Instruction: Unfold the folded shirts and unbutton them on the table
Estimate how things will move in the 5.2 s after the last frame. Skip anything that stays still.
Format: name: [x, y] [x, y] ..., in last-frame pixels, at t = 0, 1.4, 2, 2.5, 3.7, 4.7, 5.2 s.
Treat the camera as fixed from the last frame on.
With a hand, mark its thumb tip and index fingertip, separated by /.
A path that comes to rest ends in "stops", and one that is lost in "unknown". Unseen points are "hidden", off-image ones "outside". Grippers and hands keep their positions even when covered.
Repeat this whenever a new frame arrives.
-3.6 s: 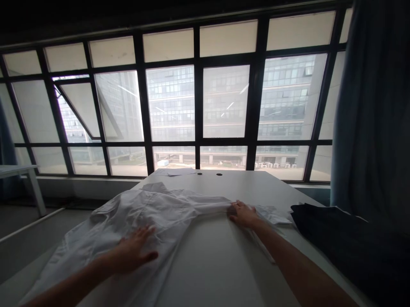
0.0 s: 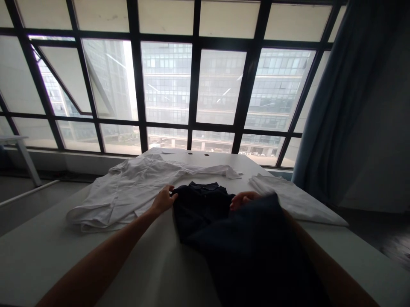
dark navy shirt: [227, 239] [210, 243] [211, 253] stops
left hand: [177, 194]/[175, 188] [197, 225]/[202, 215] [195, 210]/[188, 218] [197, 205]/[192, 203] [195, 203]/[191, 202] [197, 219]/[202, 208] [193, 212]/[198, 203]
right hand: [242, 198]/[238, 200] [219, 215]/[215, 209] [217, 202]/[226, 214] [219, 205]/[216, 196] [228, 210]/[225, 208] [202, 223]/[209, 224] [209, 218]/[211, 223]

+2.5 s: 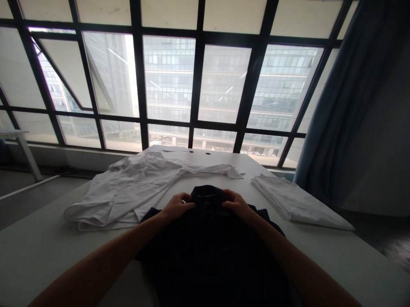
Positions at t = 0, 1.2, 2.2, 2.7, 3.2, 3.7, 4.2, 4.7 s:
left hand: [198, 204]/[193, 202] [196, 203]/[192, 202] [198, 219]/[203, 208] [194, 212]/[200, 202] [203, 217]/[206, 219] [204, 219]/[206, 222] [202, 220]/[203, 225] [201, 216]/[202, 220]
right hand: [222, 205]/[218, 196] [230, 210]/[227, 209] [203, 224]/[210, 225] [211, 219]/[212, 224] [208, 216]/[211, 218] [210, 219]/[212, 223] [209, 220]/[210, 225] [213, 217]/[213, 220]

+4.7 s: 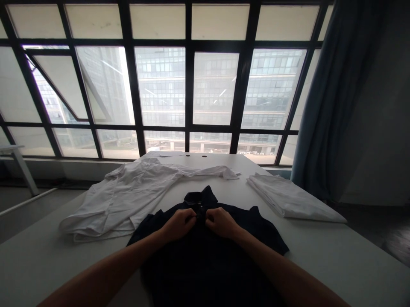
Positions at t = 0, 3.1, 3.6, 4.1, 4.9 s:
dark navy shirt: [205, 254] [107, 202] [106, 201] [95, 211] [95, 211]
white button-up collared shirt: [291, 197] [289, 191] [285, 186] [201, 238] [194, 236]
left hand: [195, 219]/[196, 222] [102, 175]/[99, 177] [156, 202]/[154, 195] [167, 201]/[166, 199] [179, 202]/[181, 204]
right hand: [208, 219]/[208, 222] [275, 191]/[275, 196] [268, 173]/[270, 176] [240, 218]/[240, 211] [219, 206]/[217, 197]

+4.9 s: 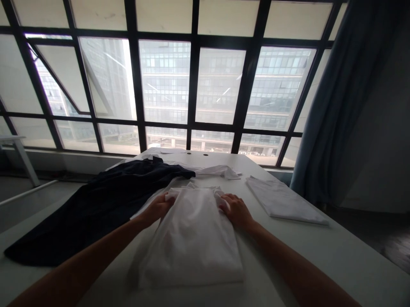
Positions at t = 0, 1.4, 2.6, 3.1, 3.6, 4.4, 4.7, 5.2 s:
white button-up collared shirt: [194, 237] [207, 248] [204, 245] [206, 244] [199, 241] [201, 248] [201, 260] [201, 259]
left hand: [180, 200]/[181, 202] [184, 226]/[173, 226] [186, 232]/[187, 237] [184, 213]/[178, 215] [93, 161]/[101, 166] [184, 233]/[184, 237] [181, 209]/[173, 220] [185, 209]/[182, 210]
right hand: [220, 206]/[219, 197] [234, 221]/[221, 217] [234, 197]/[236, 202] [229, 207]/[227, 197] [219, 234]/[214, 213] [219, 238]/[215, 225] [212, 218]/[225, 230] [212, 204]/[218, 208]

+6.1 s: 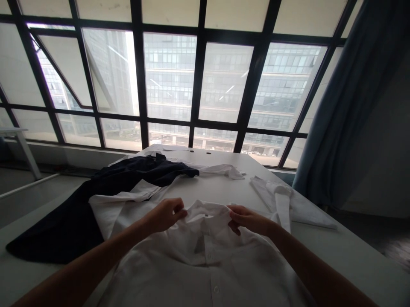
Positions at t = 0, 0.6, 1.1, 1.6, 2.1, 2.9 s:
left hand: [188, 213]/[181, 214] [180, 201]/[178, 202] [186, 202]/[183, 198] [197, 216]/[199, 207] [197, 221]/[202, 209] [189, 227]/[192, 211]
right hand: [230, 213]/[226, 222] [233, 202]/[230, 198] [235, 203]/[232, 196] [234, 208]/[227, 196] [231, 210]/[224, 196] unknown

